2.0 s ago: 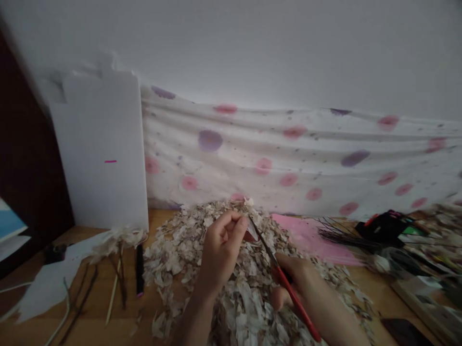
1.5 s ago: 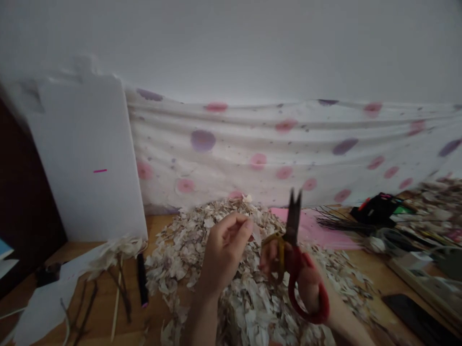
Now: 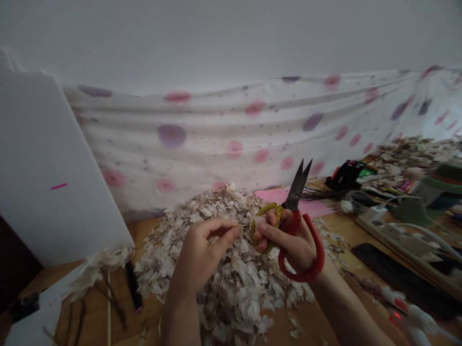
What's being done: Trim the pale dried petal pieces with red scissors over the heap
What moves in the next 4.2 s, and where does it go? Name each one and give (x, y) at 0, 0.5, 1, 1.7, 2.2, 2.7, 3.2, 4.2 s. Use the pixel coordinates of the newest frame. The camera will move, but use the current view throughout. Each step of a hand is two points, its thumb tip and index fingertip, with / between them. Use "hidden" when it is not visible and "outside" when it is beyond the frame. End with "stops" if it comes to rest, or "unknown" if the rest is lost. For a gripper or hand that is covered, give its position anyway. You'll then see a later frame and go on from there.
red and yellow handled scissors: (289, 215) (289, 217) (287, 222) (297, 223) (275, 229) (256, 251) (255, 250) (272, 233)
pale dried petal piece: (244, 228) (258, 224) (248, 224) (254, 221) (242, 213) (236, 225) (232, 227) (227, 222)
left hand: (240, 227)/(241, 231) (245, 237)/(249, 238) (241, 216)/(244, 223) (248, 216)/(253, 222) (242, 210)/(241, 211) (235, 219)/(236, 212) (228, 218)/(229, 212) (223, 215)/(225, 214)
right hand: (255, 221)/(272, 226) (255, 221)/(270, 229) (247, 231)/(270, 236) (251, 228)/(276, 234) (266, 294)/(254, 229) (249, 294)/(247, 244) (240, 285)/(257, 253) (290, 262)/(255, 237)

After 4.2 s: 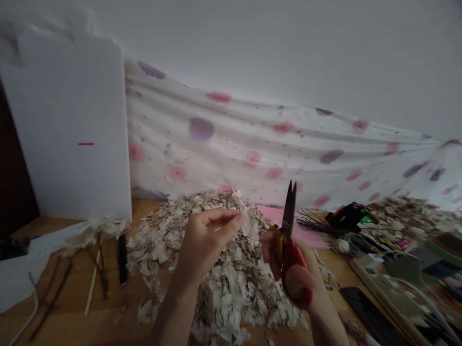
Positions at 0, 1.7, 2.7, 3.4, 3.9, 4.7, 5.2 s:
red and yellow handled scissors: (287, 246) hidden (283, 253) (271, 262) (282, 255) (270, 258) (275, 257)
pale dried petal piece: (245, 224) (265, 229) (251, 220) (258, 227) (252, 224) (250, 225) (255, 224)
left hand: (244, 216)/(245, 215) (265, 229)/(263, 236) (252, 215)/(250, 217) (257, 221)/(258, 225) (251, 217)/(249, 220) (251, 219)/(250, 223) (255, 218)/(254, 221)

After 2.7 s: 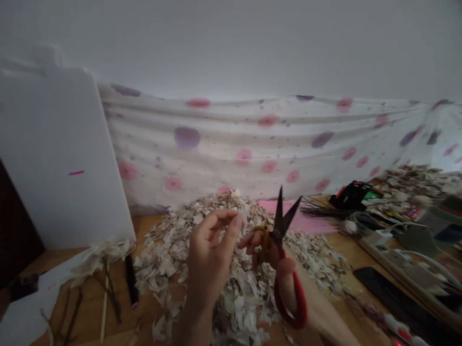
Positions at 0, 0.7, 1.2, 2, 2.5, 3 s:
red and yellow handled scissors: (279, 249) (268, 260) (277, 251) (268, 256) (270, 255) (298, 241)
pale dried petal piece: (242, 222) (249, 228) (242, 225) (241, 227) (246, 225) (259, 231)
left hand: (242, 217)/(241, 219) (247, 221)/(248, 225) (240, 219)/(240, 222) (241, 221)/(241, 225) (245, 219)/(244, 222) (257, 224)/(260, 231)
right hand: (281, 260)/(251, 248) (257, 278)/(261, 261) (282, 281)/(266, 255) (240, 275)/(272, 259) (276, 289)/(253, 255) (263, 239)/(277, 247)

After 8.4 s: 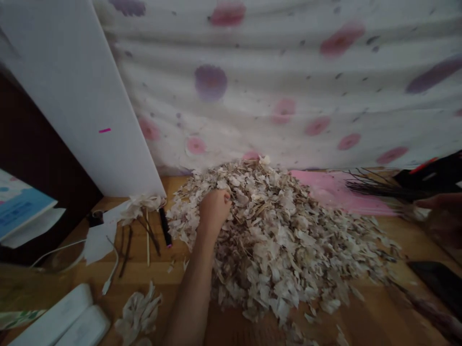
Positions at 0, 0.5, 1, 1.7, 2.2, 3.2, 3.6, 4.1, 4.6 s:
red and yellow handled scissors: hidden hidden (361, 201) (343, 194) (339, 183) (327, 177) (336, 181) (336, 183) (341, 182)
pale dried petal piece: hidden (246, 199) (269, 200) (283, 192) (279, 177) (273, 167) (281, 175) (298, 172) (291, 172)
left hand: (230, 202)/(233, 199) (245, 201)/(242, 202) (268, 200)/(266, 205) (278, 191)/(274, 181) (270, 181)/(269, 171) (265, 169)/(265, 179) (276, 177)/(278, 187) (278, 174)/(274, 173) (279, 180)/(279, 180)

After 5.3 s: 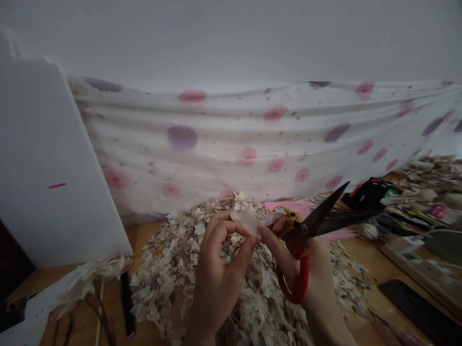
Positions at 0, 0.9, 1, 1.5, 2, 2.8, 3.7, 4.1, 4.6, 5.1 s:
red and yellow handled scissors: (300, 235) (313, 233) (313, 232) (293, 239) (301, 237) (288, 228) (229, 264) (224, 270) (224, 276) (231, 269)
pale dried petal piece: (247, 221) (264, 219) (265, 217) (250, 228) (228, 221) (250, 238) (200, 222) (210, 223) (204, 224) (212, 223)
left hand: (251, 235)/(249, 240) (257, 244)/(258, 253) (267, 275)/(267, 276) (248, 228)/(248, 242) (237, 222)/(239, 233) (257, 238)/(244, 228) (194, 220)/(192, 230) (201, 225)/(199, 232) (194, 223)/(192, 233) (207, 220)/(204, 233)
right hand: (261, 225)/(272, 235) (269, 221)/(282, 231) (270, 220)/(283, 230) (254, 230)/(266, 244) (261, 226)/(276, 236) (253, 230)/(270, 233) (220, 301)/(214, 267) (215, 316)/(210, 270) (210, 310)/(210, 270) (215, 298)/(214, 270)

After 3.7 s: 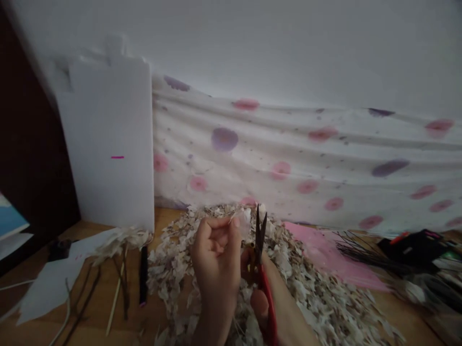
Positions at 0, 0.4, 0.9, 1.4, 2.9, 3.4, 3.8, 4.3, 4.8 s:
red and yellow handled scissors: (260, 270) (259, 273) (255, 280) (262, 275) (266, 270) (272, 269) (274, 268) (284, 262) (316, 251)
pale dried petal piece: (240, 221) (250, 225) (242, 224) (250, 225) (236, 219) (251, 234) (251, 231) (248, 229) (258, 234)
left hand: (236, 217)/(231, 226) (241, 224)/(238, 230) (234, 221)/(228, 229) (247, 221)/(240, 232) (235, 214)/(231, 224) (253, 227)/(250, 233) (252, 224)/(251, 233) (251, 222)/(249, 232) (258, 228)/(256, 238)
right hand: (256, 301)/(239, 268) (257, 312)/(238, 269) (245, 305)/(235, 270) (255, 296)/(238, 271) (255, 292)/(258, 270) (254, 285)/(266, 273) (261, 288)/(270, 277) (263, 280)/(284, 281) (318, 253)/(279, 251)

